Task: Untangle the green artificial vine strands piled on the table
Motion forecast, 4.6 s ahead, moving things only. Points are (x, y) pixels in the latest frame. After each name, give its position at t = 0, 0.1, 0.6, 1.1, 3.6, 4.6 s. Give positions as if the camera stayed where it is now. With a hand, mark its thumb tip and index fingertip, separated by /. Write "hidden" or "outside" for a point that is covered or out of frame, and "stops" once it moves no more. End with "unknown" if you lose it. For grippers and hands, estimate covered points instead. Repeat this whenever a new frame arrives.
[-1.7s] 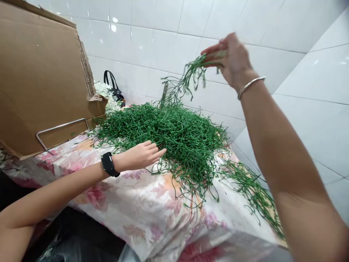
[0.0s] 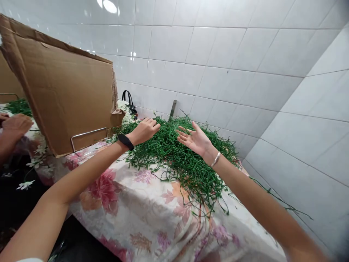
left hand: (159, 129)/(157, 128) (161, 132)/(160, 132) (169, 128)/(170, 122) (175, 121)/(175, 122) unknown
right hand: (191, 121)/(181, 126) (190, 126)/(186, 128) (186, 133)/(185, 130) (189, 130)/(187, 122) (131, 193)/(132, 172) outside

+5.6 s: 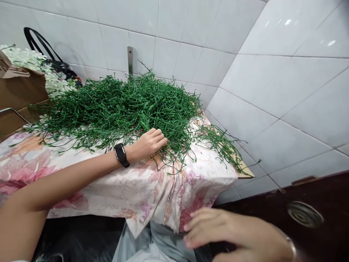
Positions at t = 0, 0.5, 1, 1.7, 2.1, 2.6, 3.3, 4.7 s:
single green vine sprig: (153, 132) (158, 129) (160, 126) (161, 129) (160, 131) (161, 134) (159, 130) (162, 131)
left hand: (166, 144)/(165, 142) (161, 131)/(159, 129) (159, 126)/(156, 122) (160, 131)/(161, 126) (161, 135)/(158, 132) (159, 134)/(158, 134) (159, 133)/(159, 131) (162, 134)/(163, 133)
right hand: outside/(190, 252) (160, 132)/(159, 126) (164, 128)/(163, 121) (166, 133)/(165, 135) (165, 135)/(165, 138) (167, 134)/(166, 135) (161, 139)/(161, 127) (167, 134)/(163, 130)

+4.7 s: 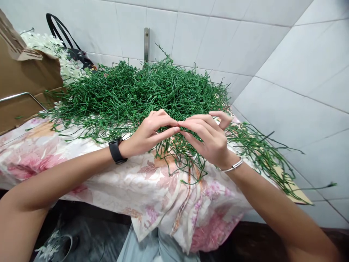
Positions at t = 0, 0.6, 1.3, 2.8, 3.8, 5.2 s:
right hand: (185, 131)/(180, 126) (180, 135)/(179, 126) (185, 130)/(183, 123) (180, 134)/(179, 126) (188, 126)/(187, 129) (180, 134)/(183, 131)

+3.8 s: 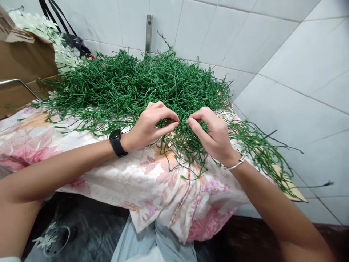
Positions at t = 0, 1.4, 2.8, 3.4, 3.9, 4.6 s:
single green vine sprig: (183, 122) (181, 124) (177, 126) (179, 125) (184, 125) (183, 124)
left hand: (177, 125)/(177, 123) (181, 124)/(177, 121) (174, 129)/(174, 127) (176, 128)/(176, 125) (179, 127)/(185, 124) (181, 127)/(181, 128)
right hand: (191, 121)/(190, 124) (183, 129)/(185, 126) (184, 133)/(186, 139) (185, 130)/(184, 129) (191, 128)/(187, 123) (189, 128)/(186, 125)

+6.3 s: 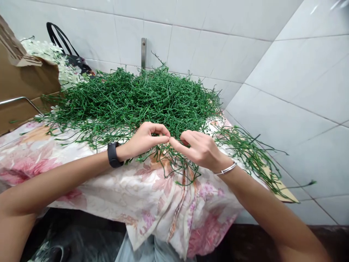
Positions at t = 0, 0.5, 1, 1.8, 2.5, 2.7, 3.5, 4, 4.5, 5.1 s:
right hand: (180, 142)/(171, 140) (181, 140)/(173, 138) (174, 137)/(174, 141) (180, 138)/(174, 136) (179, 142)/(175, 137) (177, 136)/(176, 142) (174, 135)/(173, 143) (190, 139)/(184, 129) (178, 137)/(171, 133) (176, 138)/(176, 139)

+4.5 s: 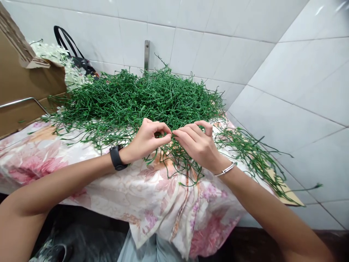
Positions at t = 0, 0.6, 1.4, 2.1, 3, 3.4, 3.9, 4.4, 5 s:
single green vine sprig: (172, 135) (175, 137) (177, 138) (177, 137) (172, 127) (175, 131) (176, 132) (175, 135) (176, 135)
left hand: (172, 136)/(171, 138) (174, 138)/(173, 140) (176, 138)/(174, 139) (173, 139)/(172, 143) (172, 126)/(172, 119) (175, 131)/(173, 118) (176, 135)/(175, 129) (175, 137)/(175, 133) (174, 136)/(174, 133)
right hand: (181, 138)/(175, 134) (179, 139)/(179, 140) (181, 135)/(188, 149) (184, 129)/(186, 146) (177, 136)/(175, 128) (177, 134)/(177, 136) (179, 134)/(183, 134) (180, 135)/(184, 139) (180, 136)/(185, 140)

